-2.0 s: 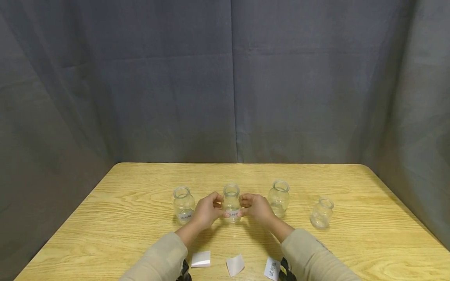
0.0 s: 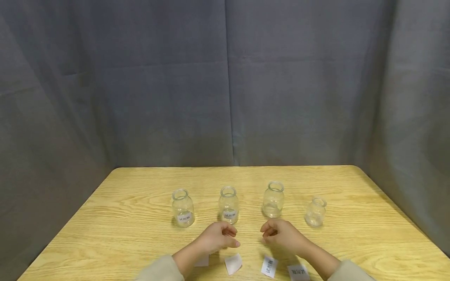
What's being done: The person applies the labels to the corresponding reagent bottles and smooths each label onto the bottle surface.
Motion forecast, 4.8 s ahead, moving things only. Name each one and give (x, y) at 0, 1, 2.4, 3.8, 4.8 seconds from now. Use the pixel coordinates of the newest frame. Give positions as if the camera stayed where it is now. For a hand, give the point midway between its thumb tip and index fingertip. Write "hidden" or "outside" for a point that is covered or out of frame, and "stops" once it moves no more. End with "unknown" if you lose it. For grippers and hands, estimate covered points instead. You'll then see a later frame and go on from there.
white printed label: (269, 267) (268, 266) (267, 254) (269, 234) (270, 236)
left hand: (239, 232) (255, 249) (262, 247) (260, 225) (260, 228)
right hand: (260, 231) (266, 253) (269, 246) (267, 225) (267, 227)

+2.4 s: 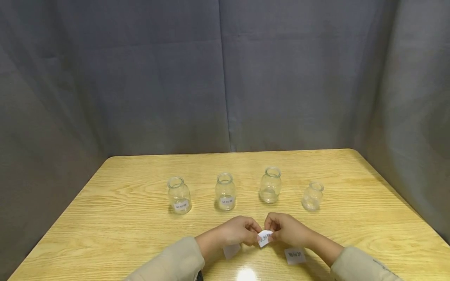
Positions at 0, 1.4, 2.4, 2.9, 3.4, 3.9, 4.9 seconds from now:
white printed label: (264, 238) (266, 219) (266, 221) (266, 221) (265, 216) (265, 217) (270, 225)
left hand: (259, 232) (257, 210) (257, 213) (257, 213) (256, 209) (260, 211) (258, 215)
right hand: (266, 230) (264, 211) (264, 212) (263, 212) (269, 207) (264, 214) (269, 218)

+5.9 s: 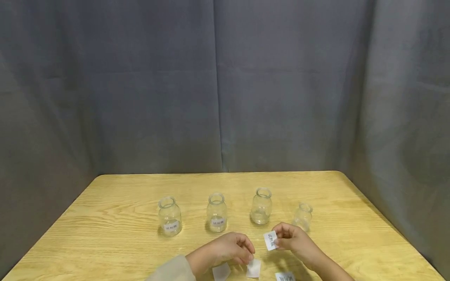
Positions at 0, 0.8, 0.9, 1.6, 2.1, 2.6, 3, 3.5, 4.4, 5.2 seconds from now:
white printed label: (271, 240) (264, 242) (263, 242) (266, 227) (265, 220) (263, 217) stops
left hand: (253, 248) (258, 236) (257, 234) (259, 222) (258, 217) (256, 214) (256, 212) stops
right hand: (271, 233) (264, 235) (264, 234) (270, 221) (268, 214) (266, 211) (266, 210) stops

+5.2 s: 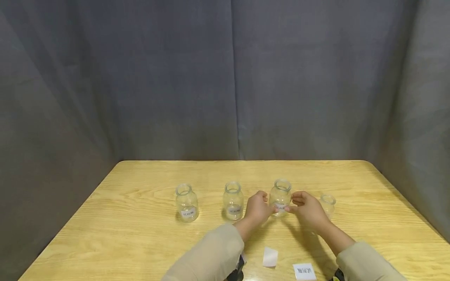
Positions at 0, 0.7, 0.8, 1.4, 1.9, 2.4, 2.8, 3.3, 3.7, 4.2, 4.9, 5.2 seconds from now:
white printed label: (304, 272) (304, 272) (304, 272) (304, 272) (303, 271) (301, 258) (295, 241) (293, 232) (290, 217) (288, 218) (285, 216) (284, 214)
left hand: (271, 199) (273, 216) (274, 217) (280, 233) (286, 247) (290, 245) (287, 231) (286, 220) (282, 212) (282, 220) (277, 209) (275, 211)
right hand: (286, 197) (295, 230) (297, 236) (301, 259) (303, 263) (303, 248) (297, 232) (294, 223) (290, 220) (289, 214) (282, 213) (282, 207)

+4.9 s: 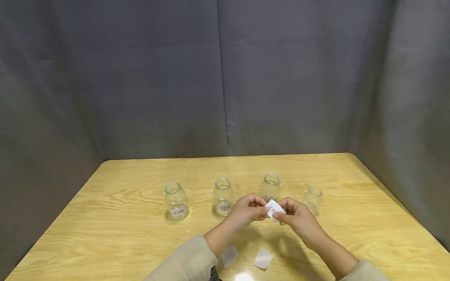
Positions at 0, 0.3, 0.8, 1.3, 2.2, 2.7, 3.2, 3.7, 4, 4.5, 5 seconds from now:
white printed label: (275, 210) (273, 207) (271, 213) (272, 216) (274, 218) (274, 217) (271, 213) (271, 218) (273, 220) (277, 222) (285, 226)
left hand: (267, 203) (265, 205) (264, 207) (264, 209) (264, 211) (264, 209) (263, 207) (269, 211) (271, 213) (270, 212) (267, 212)
right hand: (272, 207) (272, 201) (269, 205) (271, 207) (271, 209) (271, 208) (279, 206) (270, 212) (270, 216) (273, 213) (282, 218)

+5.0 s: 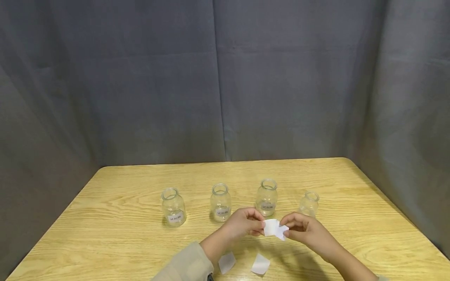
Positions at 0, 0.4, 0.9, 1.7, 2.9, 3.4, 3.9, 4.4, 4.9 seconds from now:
white printed label: (282, 232) (286, 233) (295, 225) (297, 231) (311, 221) (312, 218) stops
blank white label backing paper: (271, 227) (271, 228) (279, 244) (283, 258) stops
left hand: (264, 218) (265, 220) (274, 234) (285, 223) (300, 215) stops
right hand: (279, 223) (286, 224) (294, 219) (293, 221) (310, 214) (312, 214) (311, 213) (310, 211) (309, 209)

